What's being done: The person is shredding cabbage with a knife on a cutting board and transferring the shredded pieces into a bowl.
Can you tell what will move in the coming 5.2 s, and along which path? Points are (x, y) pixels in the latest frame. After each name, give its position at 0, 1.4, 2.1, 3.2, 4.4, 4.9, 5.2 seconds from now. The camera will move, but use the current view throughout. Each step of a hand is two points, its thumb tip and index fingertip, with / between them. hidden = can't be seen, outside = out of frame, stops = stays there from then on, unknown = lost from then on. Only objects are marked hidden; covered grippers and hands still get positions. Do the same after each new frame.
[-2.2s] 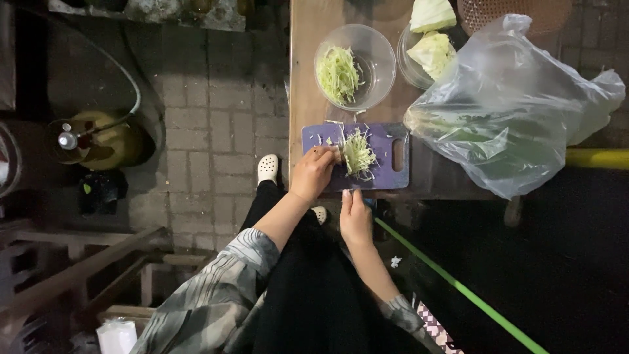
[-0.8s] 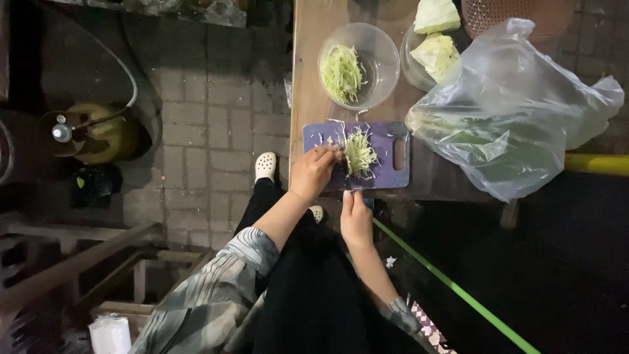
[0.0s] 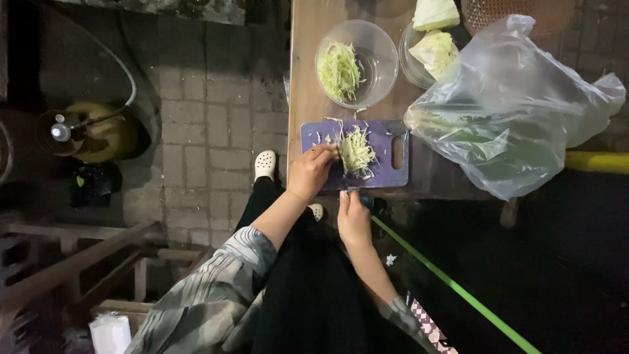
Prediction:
right hand: (344, 194)/(345, 199) (337, 185)/(340, 191) (344, 194)/(346, 193) (342, 195)/(343, 201) (342, 196)/(343, 202) (338, 182)/(340, 190) (343, 187)/(345, 195)

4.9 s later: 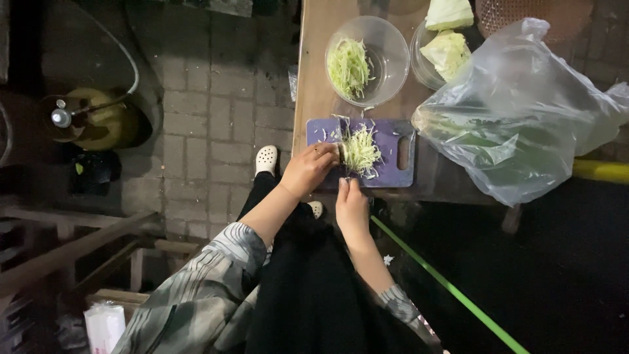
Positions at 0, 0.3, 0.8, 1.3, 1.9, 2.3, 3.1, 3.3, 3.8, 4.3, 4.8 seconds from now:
right hand: (342, 181)/(344, 189) (347, 186)/(348, 194) (355, 190)/(352, 199) (353, 189)/(350, 196) (342, 197)/(343, 204) (341, 196)/(345, 200) (339, 183)/(342, 191) (340, 190)/(342, 195) (338, 189)/(345, 189) (339, 190)/(343, 196) (340, 191)/(345, 190)

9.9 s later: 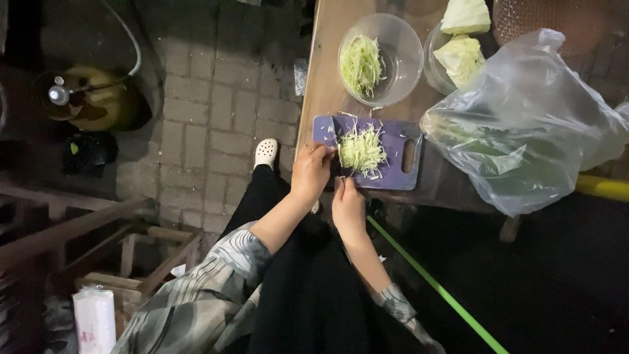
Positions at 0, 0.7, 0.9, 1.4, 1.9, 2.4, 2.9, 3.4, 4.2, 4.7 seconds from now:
kitchen knife: (341, 168) (339, 168) (338, 167) (341, 179) (339, 169) (338, 175) (340, 182) (339, 173) (339, 172) (337, 180)
right hand: (338, 182)/(339, 189) (338, 182)/(338, 188) (336, 180)/(338, 186) (337, 193)/(339, 201) (336, 185)/(337, 191) (335, 189)/(339, 196) (338, 197)/(341, 205) (335, 187)/(338, 194) (334, 186)/(338, 191) (334, 196)/(338, 204)

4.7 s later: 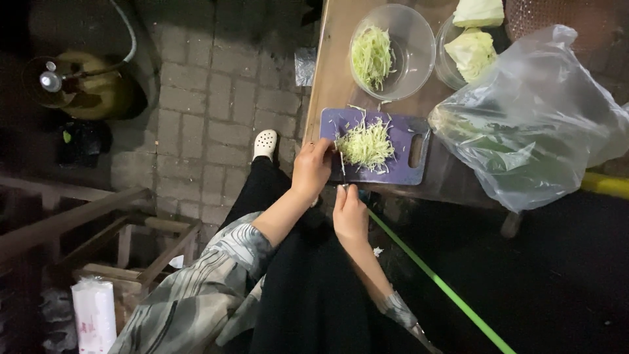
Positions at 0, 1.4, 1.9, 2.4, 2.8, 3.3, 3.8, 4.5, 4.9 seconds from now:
kitchen knife: (343, 173) (342, 171) (340, 169) (356, 167) (385, 171) (387, 179) (419, 195) (415, 144) (415, 144)
left hand: (328, 153)/(331, 148) (330, 151)/(328, 144) (331, 152)/(327, 147) (334, 152)/(333, 146) (340, 156)/(345, 149) (386, 204)/(395, 176) (362, 163)/(364, 145) (349, 124)/(351, 117) (312, 84)/(315, 78)
right hand: (340, 189)/(344, 197) (338, 186)/(341, 193) (338, 187)/(340, 188) (353, 183)/(355, 193) (383, 192)/(397, 190) (387, 200)/(401, 196) (415, 220)/(426, 217) (344, 163)/(382, 121) (340, 153)/(364, 127)

